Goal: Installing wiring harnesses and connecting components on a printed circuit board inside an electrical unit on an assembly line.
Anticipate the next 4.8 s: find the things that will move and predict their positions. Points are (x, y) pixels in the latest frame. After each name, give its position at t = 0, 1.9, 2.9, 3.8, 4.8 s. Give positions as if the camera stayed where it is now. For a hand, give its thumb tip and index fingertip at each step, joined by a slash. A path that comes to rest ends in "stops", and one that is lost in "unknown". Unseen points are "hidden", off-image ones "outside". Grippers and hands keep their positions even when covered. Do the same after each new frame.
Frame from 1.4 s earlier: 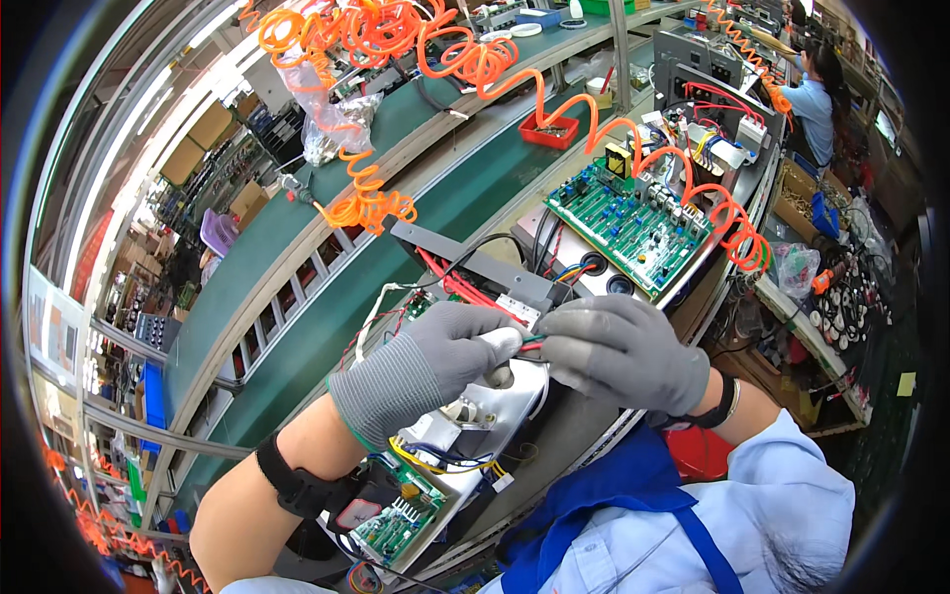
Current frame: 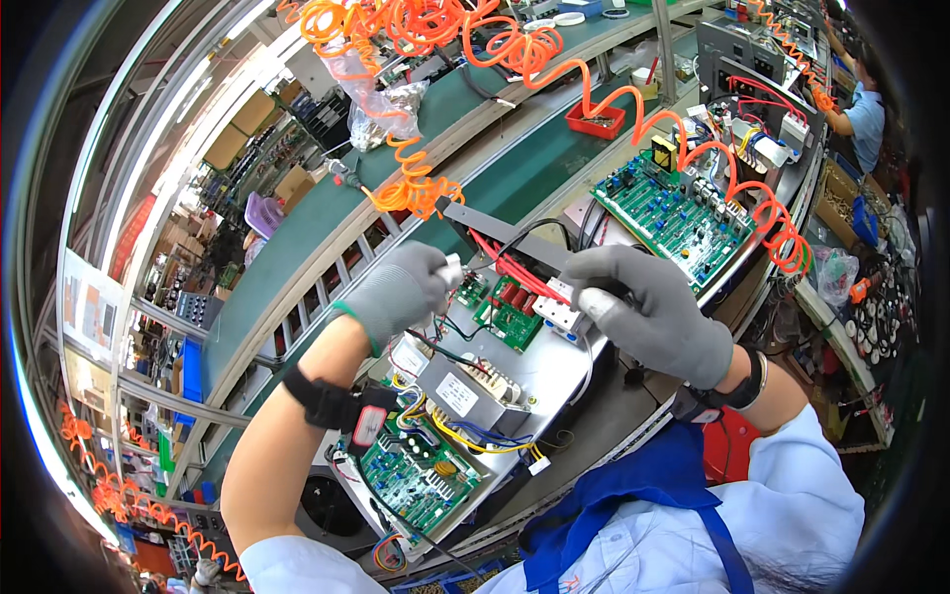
red and green wire harness: (453, 327) (438, 369) (434, 376) (438, 373) (474, 346)
white cable with connector: (588, 364) hidden hidden hidden (595, 386)
left hand: (458, 276)/(443, 295) (472, 319)/(471, 317) (472, 332)/(460, 325) (472, 321)/(473, 316) (496, 303)/(487, 288)
right hand: (590, 302)/(572, 273) (567, 300)/(557, 267) (567, 296)/(558, 268) (569, 298)/(562, 271) (601, 383)/(602, 412)

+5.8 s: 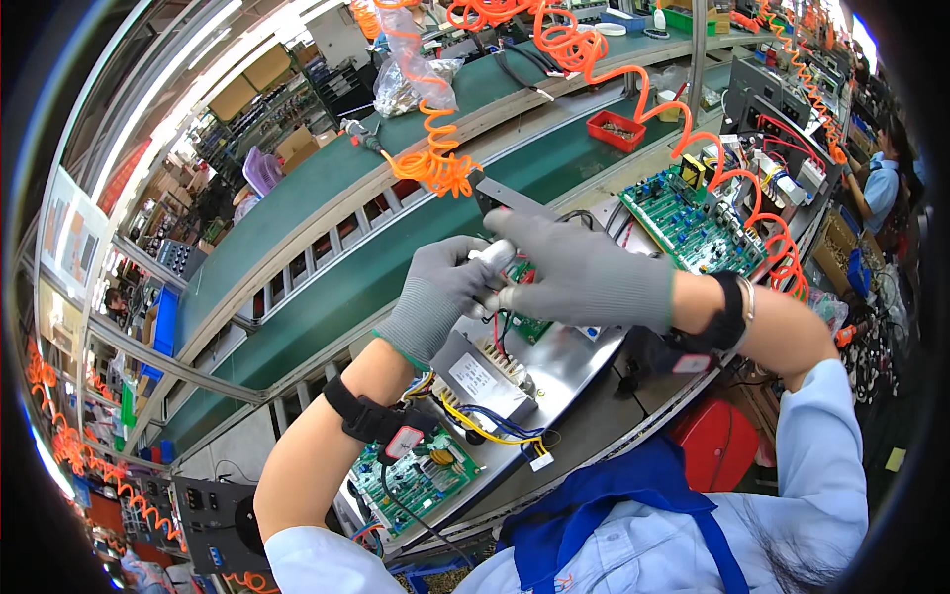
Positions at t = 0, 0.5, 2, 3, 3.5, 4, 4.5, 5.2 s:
white cable with connector: (487, 275) (514, 235) (559, 301) (575, 297) (563, 292) hidden hidden hidden
yellow and blue wire harness: (497, 428) (497, 428) (497, 428) (497, 428) (497, 428) (497, 428) (491, 491) (364, 535)
left hand: (503, 258)/(501, 260) (510, 292)/(480, 274) (397, 503)/(384, 499) (418, 512)/(403, 504) (405, 509)/(388, 506) (532, 470)/(575, 456) (536, 519)/(530, 511) (349, 557)/(352, 526)
right hand: (514, 294)/(515, 256) (512, 234)/(510, 243) (519, 291)/(522, 288) (540, 281)/(539, 280) (523, 284)/(529, 276) (478, 337)/(469, 322) (442, 485)/(411, 450) (387, 517)/(373, 504)

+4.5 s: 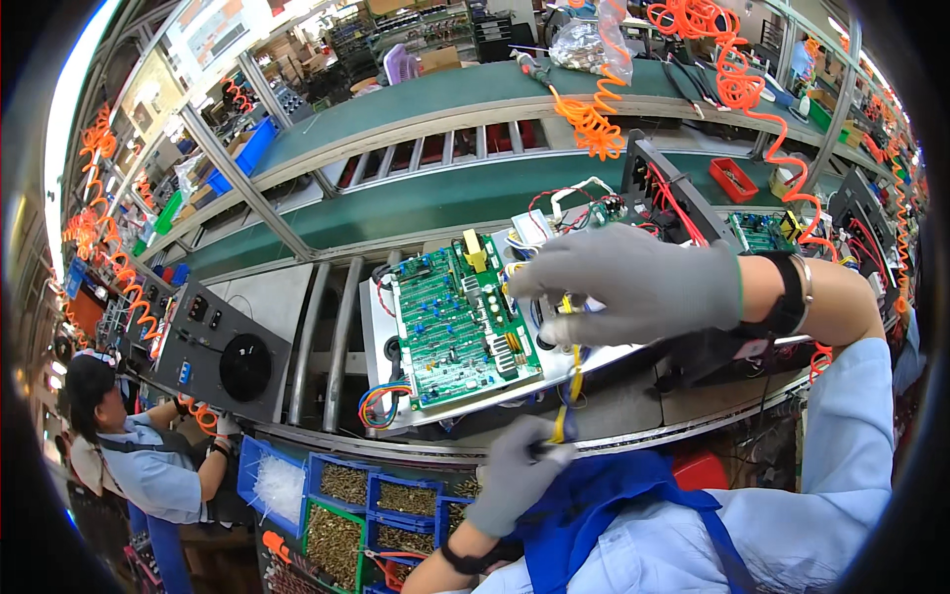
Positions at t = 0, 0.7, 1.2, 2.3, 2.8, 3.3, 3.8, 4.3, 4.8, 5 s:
yellow and blue wire harness: (572, 374) (443, 356) (448, 353) (540, 336) (536, 341) (557, 344) (543, 338) (532, 290) (549, 310) (549, 310)
left hand: (565, 448)/(562, 437) (378, 396)/(390, 372) (463, 370)/(439, 329) (408, 396)/(383, 386) (408, 397)/(376, 389) (408, 399)/(383, 389) (412, 395)/(385, 386) (548, 317)/(518, 284) (456, 347)/(444, 317) (341, 411)/(321, 398)
right hand: (553, 330)/(531, 292) (453, 364)/(440, 348) (463, 369)/(482, 359) (555, 329)/(577, 327) (558, 341)/(577, 332) (574, 362)/(591, 350) (560, 355)/(580, 347) (534, 269)/(517, 252) (577, 281)/(560, 235) (664, 252)/(660, 202)

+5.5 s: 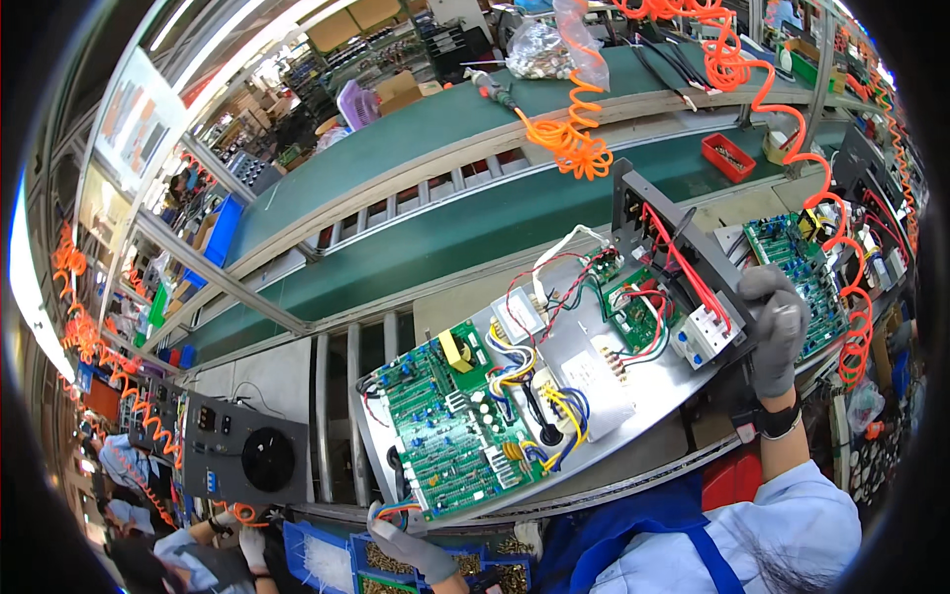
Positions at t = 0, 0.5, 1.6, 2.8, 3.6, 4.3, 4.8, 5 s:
open gray electrical unit with green circuit board: (552, 379) (545, 385) (515, 369) (333, 413) (341, 415) (400, 411) stops
black cable with connector: hidden hidden hidden (412, 349) (410, 289) (285, 518) (307, 466) (337, 416)
left hand: (373, 521)/(380, 505) (387, 513)/(369, 519) (352, 459)/(361, 443) (471, 484)/(460, 467) (468, 463)/(457, 473) (279, 509)/(290, 490) (305, 443)/(298, 425) (391, 449)/(357, 438)
right hand: (762, 311)/(758, 330) (819, 317)/(789, 289) (820, 312)/(794, 282) (402, 497)/(389, 491) (466, 212)/(445, 234) (322, 483)/(333, 471) (310, 448)/(319, 439) (349, 405)/(356, 396)

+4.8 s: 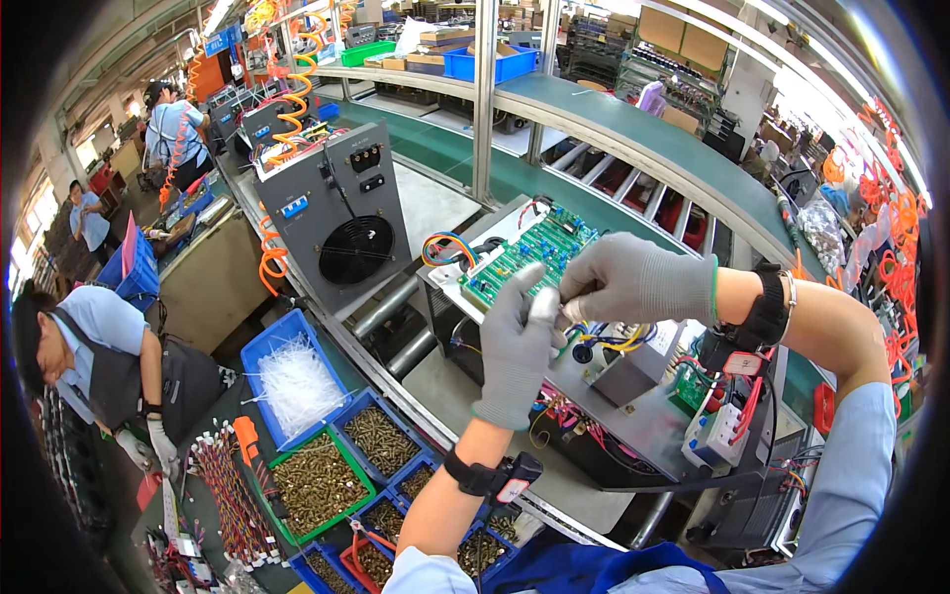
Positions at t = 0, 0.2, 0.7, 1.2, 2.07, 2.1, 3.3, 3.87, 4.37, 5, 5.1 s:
open gray electrical unit with green circuit board: (609, 349) (609, 349) (609, 349) (609, 349) (609, 349) (609, 349) (493, 273) (470, 258) stops
open gray electrical unit with green circuit board: (772, 505) (772, 505) (772, 505) (772, 505) (772, 505) (772, 505) (772, 505) (777, 507) (758, 496) (708, 448) (700, 440)
black cable with connector: (572, 319) (596, 303) (773, 386) (774, 416) (563, 230) stops
left hand: (548, 294)/(542, 271) (601, 372)/(589, 337) (596, 403)/(583, 385) (588, 405)/(557, 398) (578, 377)/(577, 366) (577, 375)/(577, 364) (611, 511)/(612, 483) (709, 535)/(721, 496) (674, 526)/(684, 488) (556, 426)/(551, 415) (535, 405)/(550, 403)
right hand: (576, 306)/(575, 305) (613, 307)/(617, 306) (610, 340)/(606, 327) (585, 343)/(578, 331) (634, 364)/(625, 347) (651, 383)/(638, 364) (599, 459)/(627, 420) (747, 576)/(756, 576) unknown

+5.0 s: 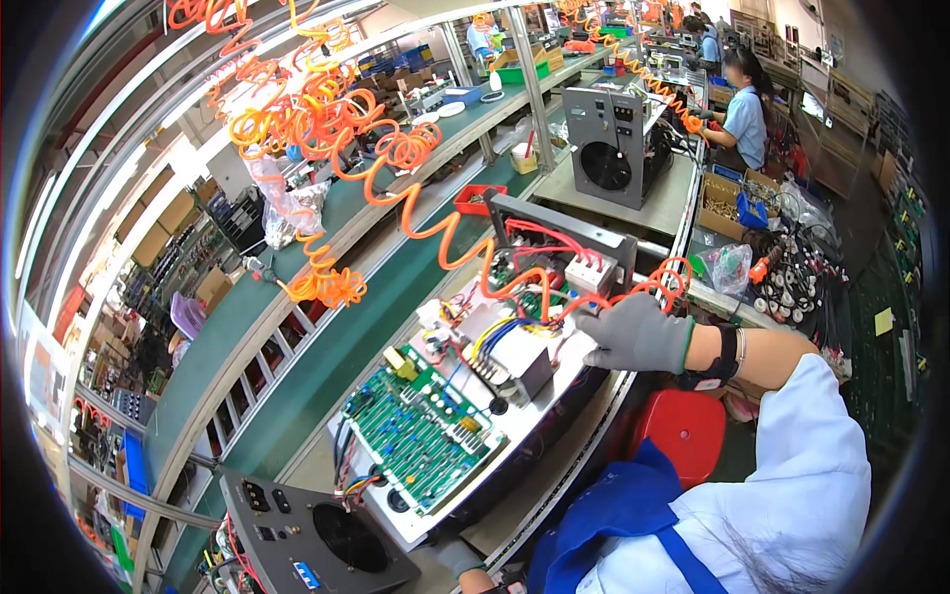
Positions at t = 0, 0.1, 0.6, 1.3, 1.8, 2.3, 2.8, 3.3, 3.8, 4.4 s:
open gray electrical unit with green circuit board: (468, 379) (452, 396) (447, 401) (458, 405) (450, 423) stops
black wire pair with connectors: (341, 450) (341, 450) (341, 450) (341, 450) (341, 450) (365, 506) (350, 511) (326, 486) (355, 454) (352, 471)
left hand: (428, 521)/(421, 519) (404, 540)/(407, 523) (420, 528)/(417, 528) (472, 552)/(451, 548) (356, 548)/(368, 532) (343, 563)/(341, 546) (319, 551)/(311, 535) (297, 507)/(291, 495) (317, 472)/(326, 455) (333, 462)/(331, 479)
right hand: (595, 361)/(582, 317) (582, 379)/(571, 335) unknown

